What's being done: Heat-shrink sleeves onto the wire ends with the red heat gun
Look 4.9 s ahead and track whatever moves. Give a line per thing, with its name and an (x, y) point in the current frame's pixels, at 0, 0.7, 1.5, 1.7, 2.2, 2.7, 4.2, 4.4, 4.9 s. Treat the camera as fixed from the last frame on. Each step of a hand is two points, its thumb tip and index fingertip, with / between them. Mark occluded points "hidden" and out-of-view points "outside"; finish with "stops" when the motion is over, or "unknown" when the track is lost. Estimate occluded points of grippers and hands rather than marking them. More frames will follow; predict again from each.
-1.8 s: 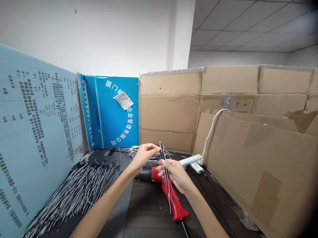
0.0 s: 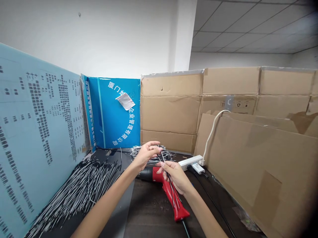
bundle of black and white wires: (168, 177) (169, 177) (168, 179) (169, 178) (171, 176) (171, 182) (163, 191) (165, 196) (170, 211)
left hand: (162, 149)/(160, 143) (162, 149)/(163, 149) (159, 145)/(158, 149) (165, 153)/(160, 156) (163, 151)/(162, 155) (164, 152)/(167, 154) (163, 154)/(163, 158) unknown
right hand: (162, 162)/(158, 168) (163, 162)/(160, 170) (161, 163)/(158, 170) (162, 162)/(160, 169) (165, 160)/(162, 165) (163, 162)/(162, 170) (163, 163)/(148, 166) (163, 167)/(151, 171) (169, 206)/(160, 202)

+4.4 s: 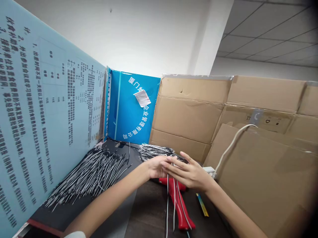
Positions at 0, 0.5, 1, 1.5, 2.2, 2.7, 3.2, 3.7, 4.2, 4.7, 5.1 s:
bundle of black and white wires: (175, 201) (178, 218) (203, 189) (185, 168) (175, 173) (181, 183) (186, 192) (172, 197) (165, 201) stops
right hand: (177, 171)/(164, 172) (179, 212)/(170, 205) (195, 183)/(184, 179) (185, 156)/(180, 157) (172, 159)/(167, 164) (182, 169)/(177, 171) (185, 164)/(182, 166) (174, 168)/(169, 173) (169, 171)/(162, 175) stops

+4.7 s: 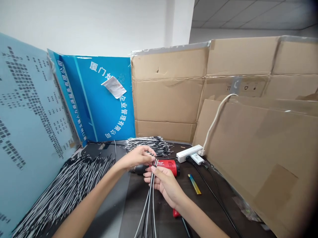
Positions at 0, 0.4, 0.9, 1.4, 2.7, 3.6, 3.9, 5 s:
bundle of black and white wires: (151, 197) (151, 199) (152, 199) (152, 200) (154, 200) (157, 198) stops
left hand: (157, 159)/(155, 157) (158, 158)/(157, 155) (157, 158)/(157, 158) (156, 157)/(157, 159) (159, 161)/(157, 163) (159, 159)/(157, 162) (161, 160)/(161, 165) (160, 156)/(161, 164)

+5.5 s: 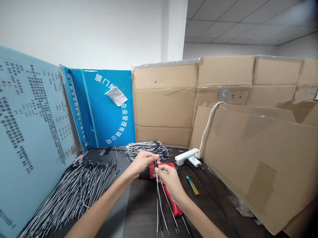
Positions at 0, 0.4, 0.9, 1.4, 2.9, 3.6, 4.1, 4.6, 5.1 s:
bundle of black and white wires: (161, 196) (161, 197) (162, 198) (163, 192) (143, 172) (128, 154) (133, 145) stops
red heat gun: (162, 176) (162, 176) (162, 176) (162, 176) (161, 177) (184, 150) (172, 153) stops
left hand: (159, 155)/(161, 161) (161, 157)/(162, 163) (162, 157)/(163, 165) (156, 156)/(158, 167) (154, 150)/(157, 153) (137, 138)/(142, 142) (135, 141)/(138, 146) stops
right hand: (155, 167)/(156, 170) (156, 165)/(156, 170) (157, 164)/(156, 169) (161, 161)/(159, 163) (166, 177)/(174, 187) (179, 156)/(176, 155) (173, 163)/(168, 162) stops

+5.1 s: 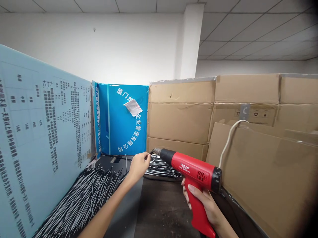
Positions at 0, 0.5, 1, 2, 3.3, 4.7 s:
bundle of black and white wires: (147, 157) (147, 157) (147, 156) (143, 172) (147, 179) (160, 161)
red heat gun: (192, 173) (190, 174) (190, 175) (194, 174) (196, 176) (168, 190)
left hand: (150, 155)/(151, 160) (150, 155)/(151, 159) (150, 155)/(150, 160) (150, 152)/(150, 155) (147, 155)/(145, 160) (169, 157)/(168, 157)
right hand: (189, 185)/(184, 183) (188, 187)/(183, 184) (187, 187)/(182, 184) (191, 188)/(185, 184) (194, 188)/(186, 185) (172, 202)/(164, 204)

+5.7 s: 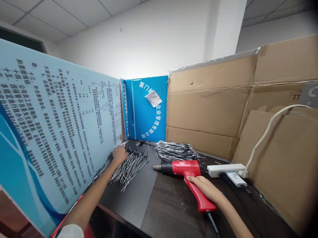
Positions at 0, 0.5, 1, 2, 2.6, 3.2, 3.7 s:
bundle of black and white wires: hidden hidden (120, 153) hidden (184, 164) (191, 170) (194, 171)
left hand: (128, 153)/(123, 148) (128, 151)/(125, 152) (128, 146)/(124, 149) unknown
right hand: (188, 175)/(193, 185) (189, 175)/(192, 184) (191, 174)/(192, 182) (187, 177)/(195, 188) (184, 155)/(179, 161) (188, 158)/(184, 165) (191, 158)/(188, 167)

